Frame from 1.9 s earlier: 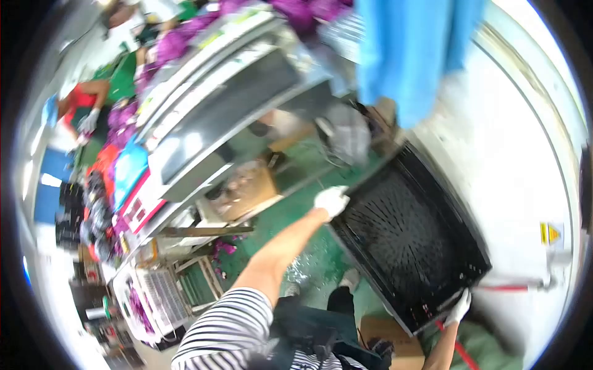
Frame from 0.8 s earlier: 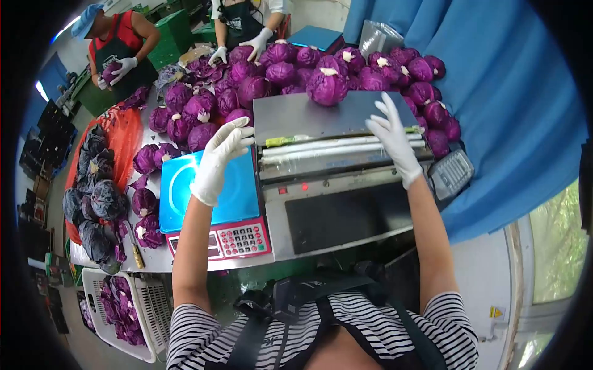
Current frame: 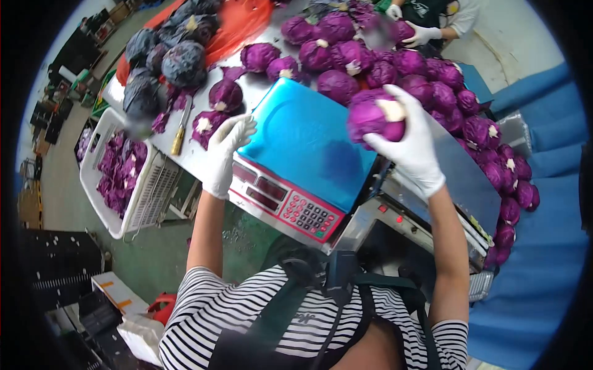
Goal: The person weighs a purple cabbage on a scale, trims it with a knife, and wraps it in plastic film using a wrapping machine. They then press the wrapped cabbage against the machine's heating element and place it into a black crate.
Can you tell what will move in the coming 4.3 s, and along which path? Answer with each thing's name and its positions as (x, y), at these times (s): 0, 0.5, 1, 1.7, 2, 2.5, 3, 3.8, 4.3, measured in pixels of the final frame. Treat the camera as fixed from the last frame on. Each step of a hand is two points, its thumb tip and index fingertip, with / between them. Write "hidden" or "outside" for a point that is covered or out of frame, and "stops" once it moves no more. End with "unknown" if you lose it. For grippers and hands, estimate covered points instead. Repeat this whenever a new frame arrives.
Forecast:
purple cabbage: (376, 119) (320, 128) (320, 128) (332, 124) (442, 146) (475, 189) stops
sheet of clear plastic film: hidden hidden hidden hidden hidden hidden hidden (443, 231) (518, 175)
left hand: (242, 122)/(250, 117) (205, 125)/(216, 120) (243, 89)/(253, 83) (327, 126)/(310, 102) (438, 152)/(430, 115) (479, 191)/(467, 165) (403, 193)/(392, 184) (430, 222)/(414, 227) (512, 112)/(515, 124)
right hand: (371, 137)/(390, 89) (343, 140)/(366, 82) (387, 160)/(410, 112) (332, 147)/(349, 107) (435, 171)/(466, 139) (475, 203)/(490, 184) (478, 256)/(481, 259) (485, 268)/(483, 277) (540, 214)/(538, 204)

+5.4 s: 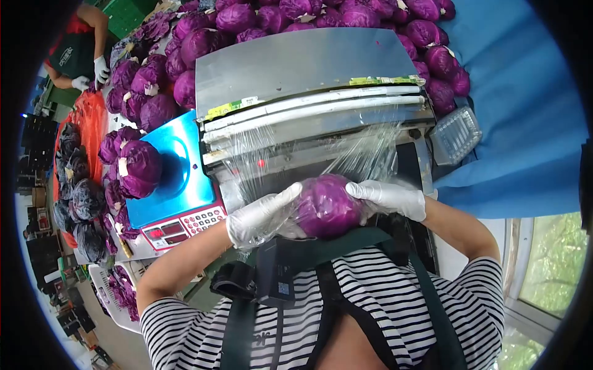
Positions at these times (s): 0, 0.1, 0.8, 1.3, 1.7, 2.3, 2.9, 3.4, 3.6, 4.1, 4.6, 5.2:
purple cabbage: (328, 206) (327, 211) (344, 209) (314, 225) (313, 211) (313, 254) (309, 257) (286, 266) (283, 274) (351, 277) (390, 249) (399, 217)
sheet of clear plastic film: (320, 166) (319, 171) (316, 192) (314, 223) (311, 208) (287, 235) (300, 251) (285, 259) (285, 267) (344, 269) (387, 249) (398, 217)
left hand: (298, 183)/(316, 201) (287, 191)/(303, 202) (273, 231)/(277, 222) (233, 201)/(237, 220) (280, 206)/(282, 198) (239, 190)/(238, 202) (335, 222)/(339, 214) (290, 233)/(309, 221) (278, 217)/(306, 220) (349, 224)/(359, 240) (328, 247)/(326, 249) (260, 262)/(254, 260)
right hand: (349, 185)/(335, 213) (349, 197)/(343, 209) (381, 208)/(379, 205) (406, 182)/(403, 202) (329, 180)/(343, 181) (299, 209)/(283, 217) (291, 223)/(282, 208) (296, 295)/(263, 237) (297, 301)/(273, 242) (346, 300)/(363, 247) (399, 248)/(390, 242) (403, 222)/(397, 218)

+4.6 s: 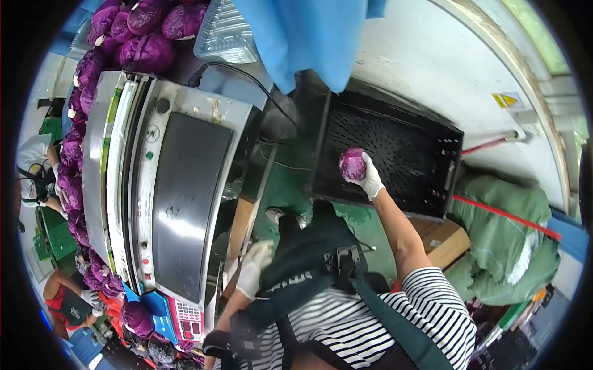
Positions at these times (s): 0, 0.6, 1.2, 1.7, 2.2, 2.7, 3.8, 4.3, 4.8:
purple cabbage: (353, 165) (338, 121) hidden hidden (194, 353) (194, 353) hidden hidden hidden
large purple cabbage: (137, 318) (137, 318) (137, 318) (137, 318) (137, 318) (151, 326) (143, 322) stops
knife with yellow handle: (189, 354) (189, 354) (191, 351) (169, 356) (132, 325) (143, 320) (136, 322) (142, 323) (143, 328)
sheet of clear plastic film: (353, 165) (342, 118) hidden hidden hidden hidden hidden hidden hidden
left hand: (263, 247)/(271, 245) (253, 292)/(256, 291) (200, 348)/(202, 354) (178, 362)/(176, 358) (120, 336)/(108, 328) (163, 338)/(142, 338) (154, 332)/(138, 336) stops
right hand: (363, 152)/(352, 153) (350, 118)/(343, 119) (228, 290)/(243, 282) (161, 359)/(158, 352) (137, 339)/(145, 334) (145, 334)/(143, 318) (142, 336)/(130, 322) (147, 335)/(131, 322) (148, 335)/(130, 329)

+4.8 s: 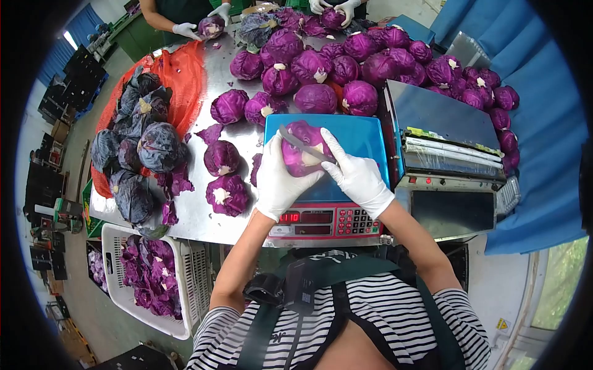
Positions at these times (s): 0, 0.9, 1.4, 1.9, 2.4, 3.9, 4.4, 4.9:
large purple cabbage: (305, 149) (289, 172) (303, 161) (307, 161) (311, 168) (304, 148) (290, 163) (289, 166)
knife with yellow handle: (313, 153) (353, 102) (315, 136) (322, 139) (329, 141) (343, 131) (346, 114) (302, 178)
purple cabbage leaf: hidden (333, 81) (343, 72) stops
left hand: (321, 174)/(280, 132) (285, 172)/(270, 149) (307, 162)/(279, 143) (302, 156)/(282, 148) (322, 183)/(290, 133) (296, 164)/(274, 148) (293, 180)/(279, 137) (302, 188)/(267, 146)
right hand: (323, 167)/(325, 130) (351, 83)/(343, 77) (315, 173)/(325, 128) (325, 170)/(326, 130) (343, 157)/(331, 132) (325, 135)/(332, 115) (339, 148)/(330, 131) (310, 191)/(317, 149)

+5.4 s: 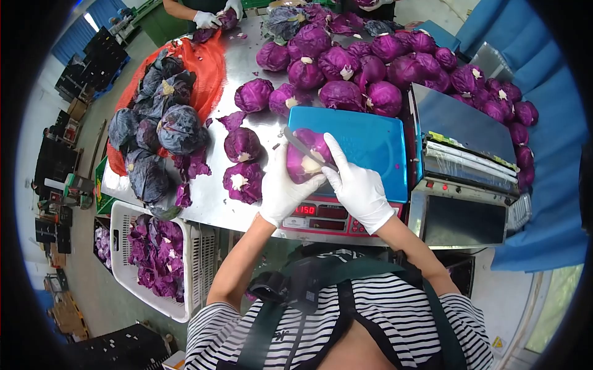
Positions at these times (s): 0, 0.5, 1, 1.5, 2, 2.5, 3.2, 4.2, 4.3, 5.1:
large purple cabbage: (309, 156) (316, 162) (323, 159) (324, 158) (321, 156) (332, 169) (338, 174) (191, 191) stops
knife with yellow handle: (315, 158) (348, 111) (391, 73) (328, 133) (325, 156) (391, 120) (341, 113) (208, 147) (206, 147) (243, 117)
purple cabbage leaf: hidden (335, 125) (367, 76) (369, 72) (369, 72) (369, 72) (369, 72) (369, 72) (369, 72) hidden
torn purple cabbage leaf: hidden hidden hidden hidden hidden (352, 115) (332, 127) hidden hidden hidden
left hand: (325, 179)/(290, 138) (323, 186)/(289, 137) (331, 166)/(306, 133) (333, 170)/(300, 126) (328, 167)/(299, 130) (341, 197)/(307, 131) (342, 206)/(324, 145) (226, 207)/(169, 178) (227, 209)/(169, 178) (212, 215)/(167, 179)
right hand: (324, 172)/(330, 136) (349, 126)/(338, 121) (380, 78)/(374, 70) (338, 161)/(342, 130) (341, 166)/(337, 129) (392, 91)/(376, 99) (352, 133)/(358, 127) (206, 178)/(200, 152) (212, 175)/(206, 152) (239, 122)/(241, 115)

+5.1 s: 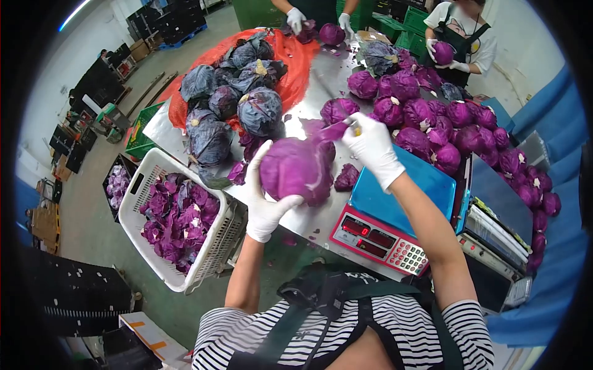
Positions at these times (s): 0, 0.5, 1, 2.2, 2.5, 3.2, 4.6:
large purple cabbage: (292, 170) (270, 171) (254, 162) (219, 214) (316, 176) (415, 188) (519, 196)
knife with yellow handle: (350, 128) (302, 141) (326, 129) (272, 172) (266, 178) (266, 178) hidden
left hand: (304, 199)/(265, 148) (247, 185)/(251, 161) (240, 172)/(245, 161) (196, 225)/(209, 209) (320, 192)/(305, 156) (416, 184)/(404, 128) (520, 206)/(518, 177)
right hand: (348, 130)/(349, 125) (287, 173)/(289, 143) (318, 178)/(319, 166) (265, 183)/(256, 164) (374, 175)/(370, 160) (452, 298)/(450, 290) (531, 205)/(527, 196)

